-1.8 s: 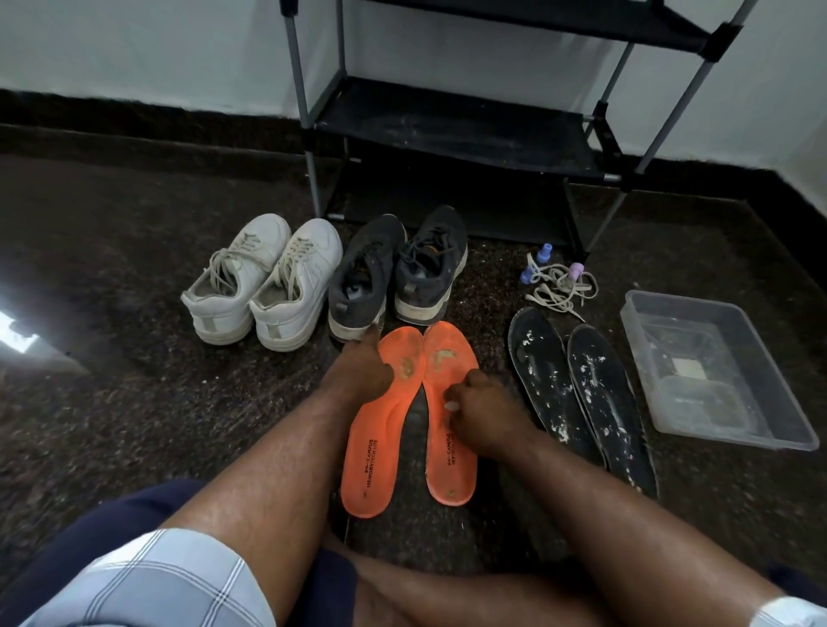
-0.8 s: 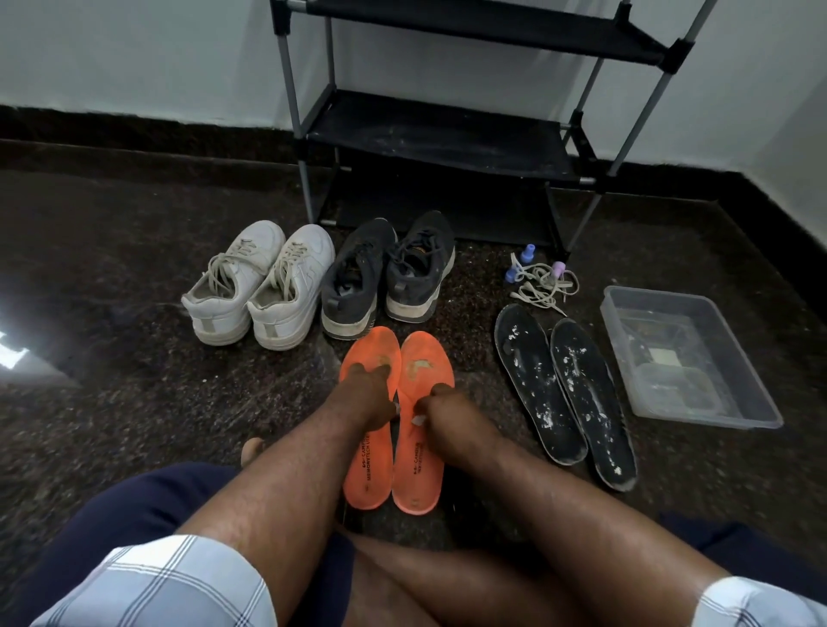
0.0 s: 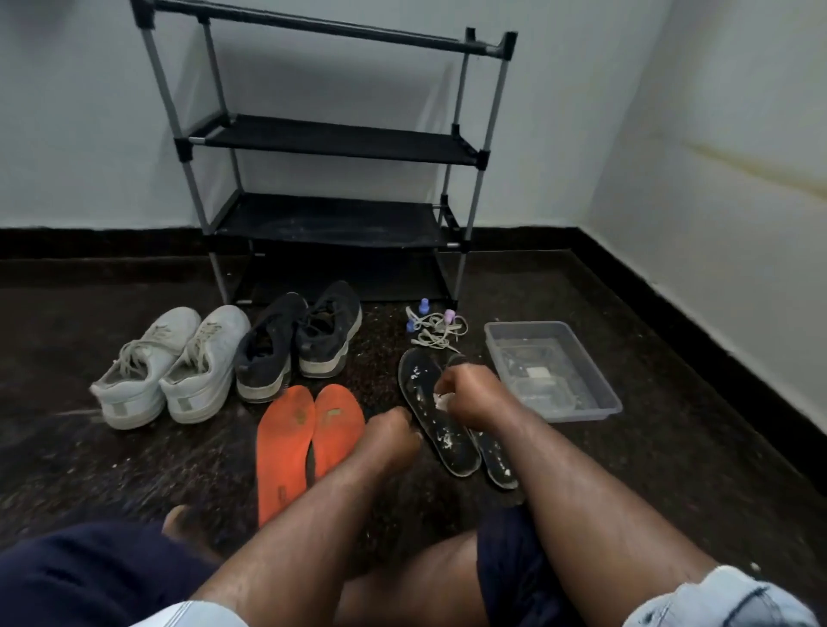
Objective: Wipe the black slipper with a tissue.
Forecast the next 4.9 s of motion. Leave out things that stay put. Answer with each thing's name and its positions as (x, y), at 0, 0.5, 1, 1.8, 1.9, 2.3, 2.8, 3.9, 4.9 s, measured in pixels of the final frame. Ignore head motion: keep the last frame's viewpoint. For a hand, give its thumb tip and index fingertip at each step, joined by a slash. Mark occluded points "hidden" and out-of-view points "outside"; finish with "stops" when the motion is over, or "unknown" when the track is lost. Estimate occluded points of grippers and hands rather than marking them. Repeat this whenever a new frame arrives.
black insole with white specks: (434, 414) (434, 414) (435, 414) (403, 445) (403, 445) (404, 446) (404, 451) stops
crumpled white tissue: (442, 401) (468, 379) (465, 380) (426, 436) (422, 439) (417, 401) (415, 383) (394, 394) (395, 389)
left hand: (415, 432)/(410, 424) (438, 411)/(428, 417) (436, 405)/(412, 408) (358, 437)/(362, 429) (366, 430)/(374, 423) (379, 407)/(382, 402) (375, 414)/(380, 410) stops
right hand: (444, 402)/(436, 397) (467, 382)/(466, 377) (464, 383)/(463, 378) (426, 436)/(423, 431) (416, 437)/(417, 432) (419, 401)/(414, 396) (415, 385)/(415, 376) (398, 416)/(390, 402) (391, 405)/(392, 388)

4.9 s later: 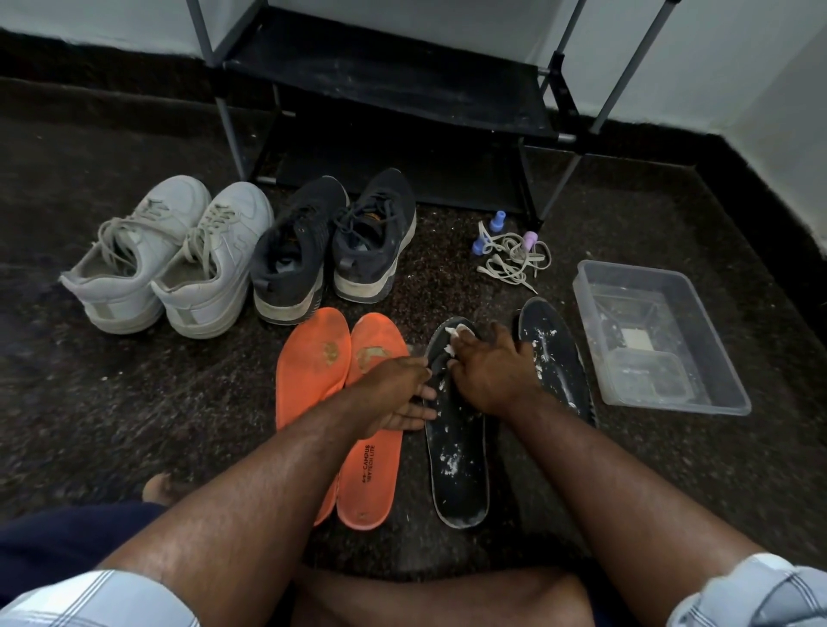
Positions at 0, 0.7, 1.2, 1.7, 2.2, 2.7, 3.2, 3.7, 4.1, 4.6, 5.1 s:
crumpled white tissue: (456, 336) (454, 351) (450, 337) (459, 331) (459, 330) (438, 342) (447, 336) (462, 347) (453, 363) (450, 354) (474, 360)
right hand: (450, 358)/(450, 331) (456, 372)/(453, 347) (441, 360)/(441, 334) (454, 350)/(456, 323) (456, 350)/(458, 321) (439, 362)/(436, 330) (440, 363)/(441, 333) (473, 353)/(465, 345) (465, 366)/(458, 365) (461, 354)/(455, 353) (483, 358)/(474, 354)

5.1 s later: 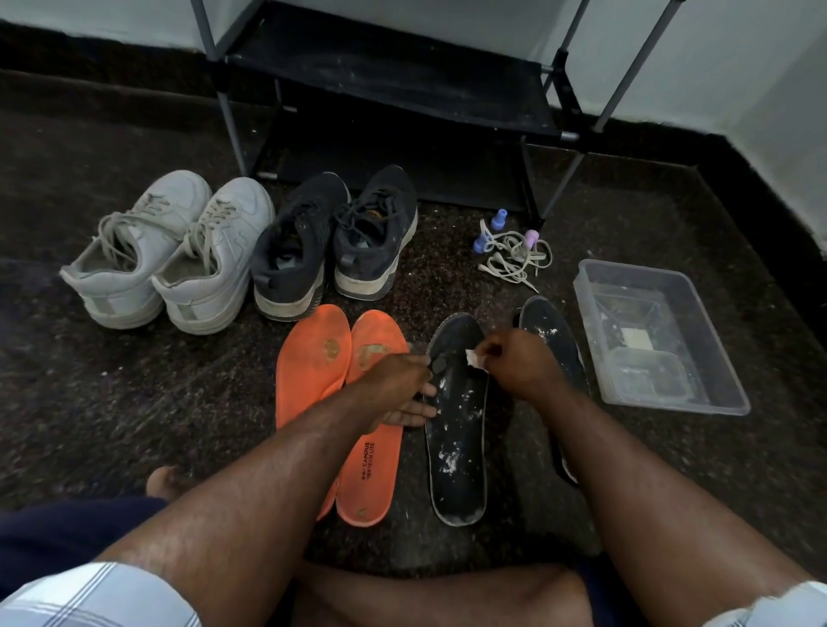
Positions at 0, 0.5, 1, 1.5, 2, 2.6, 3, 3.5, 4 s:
black insole with white specks: (457, 418) (442, 394) (452, 397) (452, 398) (448, 406) (447, 402) (446, 408) (446, 404) (448, 402)
crumpled white tissue: (474, 358) (465, 341) (463, 354) (456, 358) (433, 373) (437, 364) (427, 377) (432, 371) (439, 358)
left hand: (426, 372)/(434, 357) (415, 347)/(424, 346) (423, 371)/(427, 378) (421, 370)/(424, 376) (424, 371)/(425, 376) (418, 368)/(426, 361) (414, 368)/(428, 358) (409, 366)/(423, 354) (411, 360)/(424, 354)
right hand: (484, 356)/(475, 352) (472, 338)/(468, 334) (480, 355)/(463, 344) (469, 360)/(455, 351) (441, 380)/(438, 375) (448, 371)/(447, 369) (436, 380)/(428, 379) (441, 374)/(439, 375) (449, 359)/(439, 357)

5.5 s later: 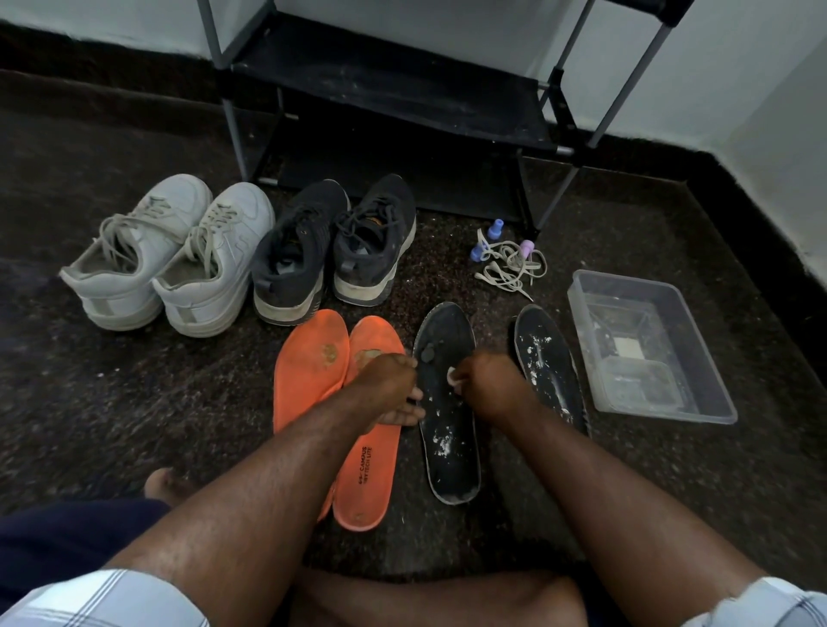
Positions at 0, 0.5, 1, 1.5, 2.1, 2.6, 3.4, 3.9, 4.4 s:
black insole with white specks: (446, 403) (446, 405) (446, 404) (443, 413) (443, 426) (441, 413) (446, 404) stops
crumpled white tissue: (454, 378) (453, 386) (448, 382) (425, 387) (423, 399) (431, 386) (446, 372) (428, 378) (439, 360)
right hand: (458, 382)/(453, 378) (448, 382)/(450, 380) (458, 382)/(454, 379) (442, 399)/(435, 396) (438, 407)/(443, 409) (441, 393)/(437, 390) (448, 370)/(444, 367) (436, 394)/(429, 392) (454, 381)/(434, 367)

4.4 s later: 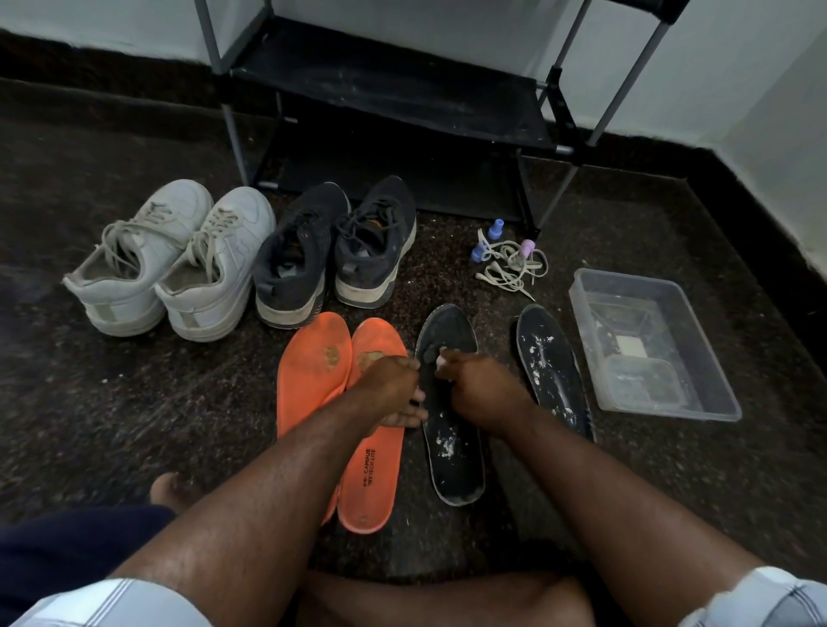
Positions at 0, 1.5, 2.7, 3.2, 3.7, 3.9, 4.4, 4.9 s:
black insole with white specks: (445, 407) (459, 414) (457, 422) (455, 424) (456, 423) (455, 428) (456, 427) (452, 376)
crumpled white tissue: (442, 361) (466, 405) (466, 401) (469, 410) (468, 403) (474, 413) (467, 405) (474, 428)
left hand: (411, 368)/(424, 362) (462, 406)/(467, 387) (464, 399)/(464, 396) (467, 410)/(468, 411) (462, 398)/(462, 398) (465, 408)/(464, 414) (470, 402)/(463, 406) (469, 425)/(466, 424)
right hand: (457, 382)/(437, 368) (492, 366)/(478, 363) (478, 438)/(475, 383) (475, 396)/(462, 375) (479, 394)/(461, 374) (470, 392)/(464, 372) (476, 397)/(464, 367) (473, 401)/(465, 367)

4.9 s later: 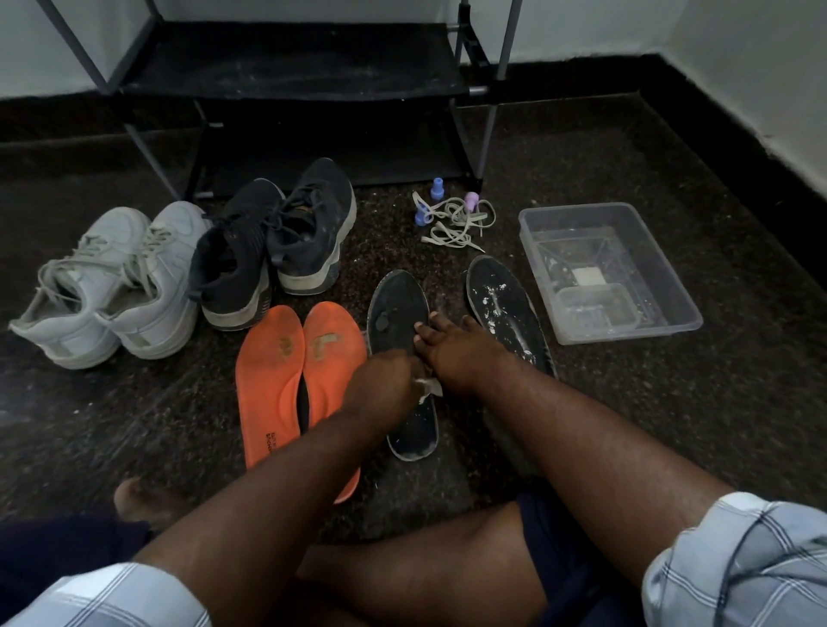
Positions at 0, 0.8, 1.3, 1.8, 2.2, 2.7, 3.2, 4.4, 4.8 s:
black insole with white specks: (402, 343) (401, 372) (398, 363) (340, 296) (294, 286) (255, 252) (222, 243) (226, 243) (235, 244)
crumpled white tissue: (429, 388) (416, 358) (423, 361) (397, 252) (377, 251) (349, 280) (287, 315) (277, 317) (289, 302)
left hand: (424, 386)/(422, 385) (379, 357)/(380, 348) (383, 334)/(406, 353) (294, 266)/(393, 290) (277, 258)/(357, 271) (259, 245)/(327, 235) (192, 251)/(298, 233) (172, 265)/(304, 249) (185, 263)/(315, 250)
right hand: (424, 363)/(416, 332) (412, 353)/(406, 342) (424, 361)/(418, 347) (413, 256)/(396, 223) (390, 264)/(378, 233) (367, 289)/(347, 263) (325, 345)/(292, 332) (299, 342)/(277, 345) (318, 329)/(296, 334)

